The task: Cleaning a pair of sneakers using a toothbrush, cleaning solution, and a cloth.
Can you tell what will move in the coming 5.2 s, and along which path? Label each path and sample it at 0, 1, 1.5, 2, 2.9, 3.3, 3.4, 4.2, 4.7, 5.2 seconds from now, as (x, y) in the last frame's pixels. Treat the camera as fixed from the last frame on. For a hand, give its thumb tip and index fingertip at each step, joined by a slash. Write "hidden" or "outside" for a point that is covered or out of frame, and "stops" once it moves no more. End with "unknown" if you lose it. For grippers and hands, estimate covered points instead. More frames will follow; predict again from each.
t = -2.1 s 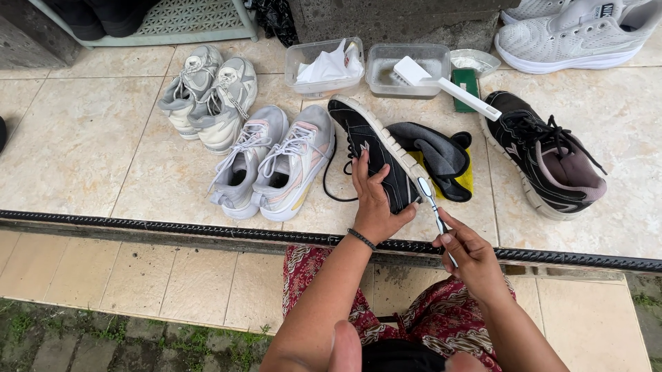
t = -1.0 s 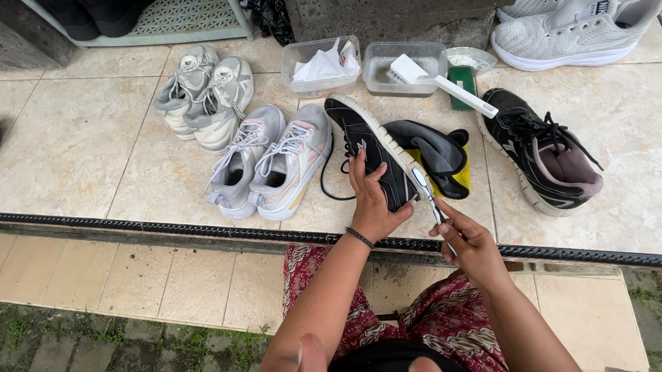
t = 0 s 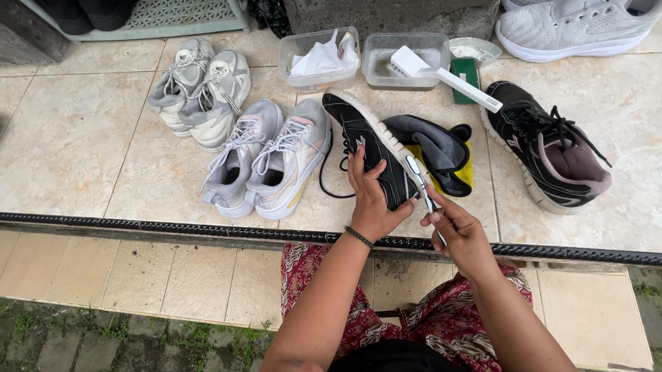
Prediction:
black sneaker with white sole: (373, 147) (379, 144) (382, 141) (381, 147) (383, 149) stops
white and blue toothbrush: (427, 198) (424, 158) (425, 161) (422, 159) (424, 148) (419, 155) (415, 144) (414, 154) (412, 148) (415, 170)
left hand: (416, 199)/(387, 164) (400, 166)/(374, 144) (393, 160)/(361, 126) (381, 165)/(360, 125) (382, 170)/(364, 131) (377, 162)/(368, 131) stops
right hand: (435, 215)/(430, 188) (443, 170)/(427, 152) (444, 173)/(428, 154) (433, 172)/(420, 150) (435, 164)/(425, 142) (431, 170)/(420, 148) (426, 158)/(414, 137) (425, 166)/(412, 144) (423, 157)/(407, 136) (429, 185)/(411, 162)

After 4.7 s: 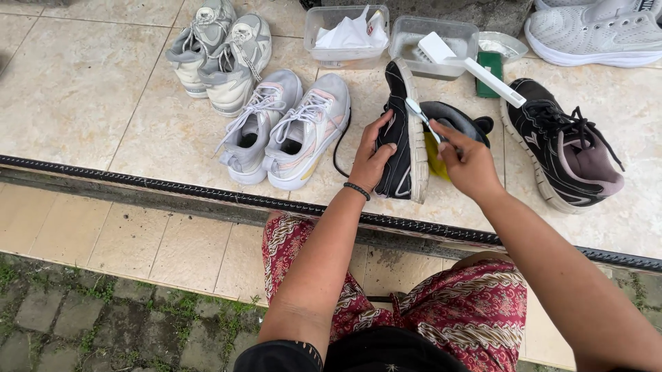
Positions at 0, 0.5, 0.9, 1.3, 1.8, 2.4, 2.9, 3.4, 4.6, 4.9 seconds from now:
black sneaker with white sole: (403, 133) (405, 132) (404, 131) (402, 131) (394, 136) (393, 147) (399, 147) (395, 150) (401, 148) (400, 146)
white and blue toothbrush: (433, 132) (435, 154) (434, 142) (485, 97) (482, 49) (417, 79) (396, 59) (391, 69) (410, 85) (422, 115)
grey and yellow cloth: (455, 131) (455, 131) (455, 131) (455, 131) (451, 133) (426, 137) (421, 131) (422, 138) (433, 149) (443, 155)
left hand: (394, 143)/(390, 111) (395, 143)/(390, 109) (394, 142)/(388, 109) (391, 143)/(383, 110) (383, 150)/(372, 112) (384, 148)/(377, 114) (382, 149)/(381, 116) (378, 147)/(378, 117) (384, 137)/(386, 120) (380, 134)/(382, 116)
right hand: (443, 143)/(431, 120) (446, 170)/(432, 145) (445, 155)/(433, 132) (466, 124)/(481, 105) (455, 82)/(467, 79) (411, 101)/(410, 92) (401, 76)/(404, 70) (396, 90)/(398, 78) (402, 107)/(412, 105) (408, 140)/(411, 135)

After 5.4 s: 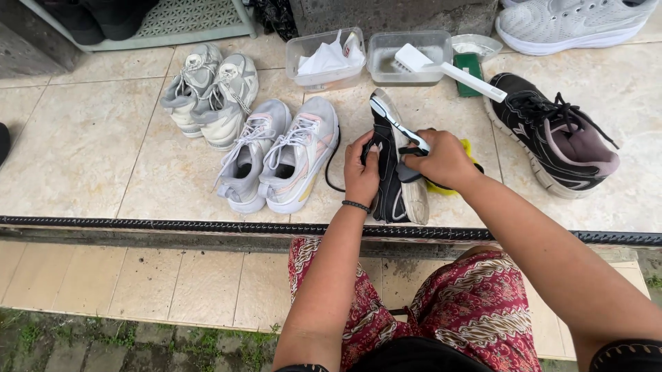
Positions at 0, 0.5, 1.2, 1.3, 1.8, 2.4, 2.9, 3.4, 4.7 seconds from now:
white and blue toothbrush: (407, 131) (404, 122) (416, 125) (418, 116) (411, 110) (410, 102) (413, 122) (413, 136) (405, 147)
grey and yellow cloth: (441, 168) (438, 169) (434, 172) (435, 170) (433, 166) (427, 161) (440, 173) (442, 177) (443, 166)
left hand: (369, 147)/(371, 129) (371, 147)/(373, 130) (375, 149)/(375, 131) (376, 148)/(375, 131) (376, 150)/(377, 133) (375, 150)/(379, 133) stops
right hand: (402, 158)/(412, 152) (400, 151)/(406, 147) (409, 152)/(413, 150) (407, 141)/(413, 140) (402, 137)/(409, 134) (403, 129)/(409, 127) (412, 146)/(416, 140) (409, 162)/(418, 155) (407, 167)/(411, 161)

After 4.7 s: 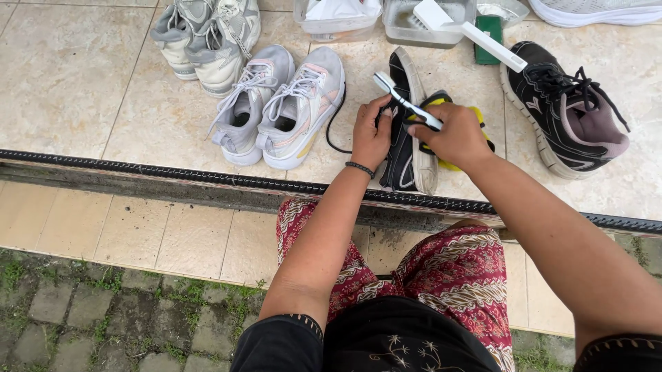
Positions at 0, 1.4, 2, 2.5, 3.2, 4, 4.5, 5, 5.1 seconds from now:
black sneaker with white sole: (408, 124) (406, 122) (406, 124) (407, 122) (406, 123) (400, 115) (400, 116) (420, 79) (418, 73)
white and blue toothbrush: (414, 107) (417, 113) (426, 104) (423, 116) (422, 119) (433, 102) (476, 60) (475, 62) (467, 71)
grey and yellow cloth: (451, 131) (452, 120) (454, 120) (453, 115) (460, 104) (459, 102) (469, 92) stops
left hand: (385, 109)/(392, 93) (380, 108)/(387, 94) (382, 108)/(389, 92) (384, 107)/(390, 93) (384, 105)/(391, 91) (392, 108)/(372, 87) (391, 112)/(372, 92) (414, 88)/(402, 64) (412, 86)/(404, 58)
right hand: (413, 129)/(419, 123) (412, 139)/(422, 138) (420, 129)/(425, 130) (419, 139)/(422, 134) (423, 141)/(427, 137) (442, 124)/(441, 107) (484, 74)/(480, 54) (462, 88)/(464, 73) (464, 90)/(457, 79)

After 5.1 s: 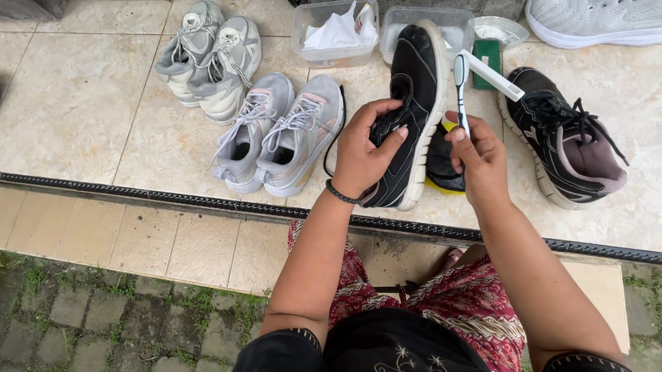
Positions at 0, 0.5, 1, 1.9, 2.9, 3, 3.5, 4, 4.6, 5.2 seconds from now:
black sneaker with white sole: (411, 117) (414, 133) (394, 142) (394, 143) (391, 144) (389, 142) (392, 146) (393, 143) (390, 147) (394, 138)
white and blue toothbrush: (462, 109) (477, 115) (447, 174) (463, 145) (437, 172) (440, 162) (450, 158) (440, 165) (439, 170) (447, 158)
left hand: (405, 128)/(397, 103) (423, 162)/(432, 114) (410, 162)/(418, 122) (412, 164)/(419, 121) (411, 160)/(416, 118) (410, 161)/(415, 118) (412, 162)/(417, 118) (412, 161)/(417, 117) (411, 162)/(416, 120) (413, 157)/(417, 113)
right hand: (459, 128)/(452, 115) (446, 132)/(455, 139) (452, 182)/(450, 159) (472, 160)/(469, 131) (443, 182)/(438, 156) (445, 172)/(442, 146) (457, 166)/(453, 139) (445, 172)/(441, 147) (445, 178)/(441, 153) (453, 169)/(452, 143)

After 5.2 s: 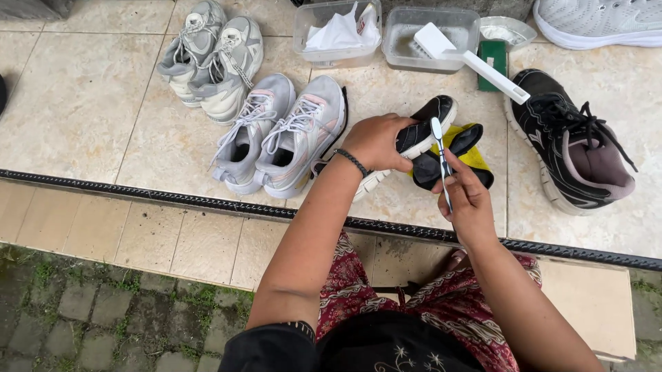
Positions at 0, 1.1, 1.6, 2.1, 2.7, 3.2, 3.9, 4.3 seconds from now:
white and blue toothbrush: (444, 167) (442, 181) (439, 175) (443, 171) (435, 184) (428, 187) (435, 179) (438, 183)
right hand: (450, 178)/(448, 153) (449, 192)/(446, 166) (445, 185)/(443, 161) (450, 180)/(446, 156) (443, 197)/(439, 170) (436, 199)/(432, 175) (442, 191)/(438, 167) (444, 195)/(441, 171)

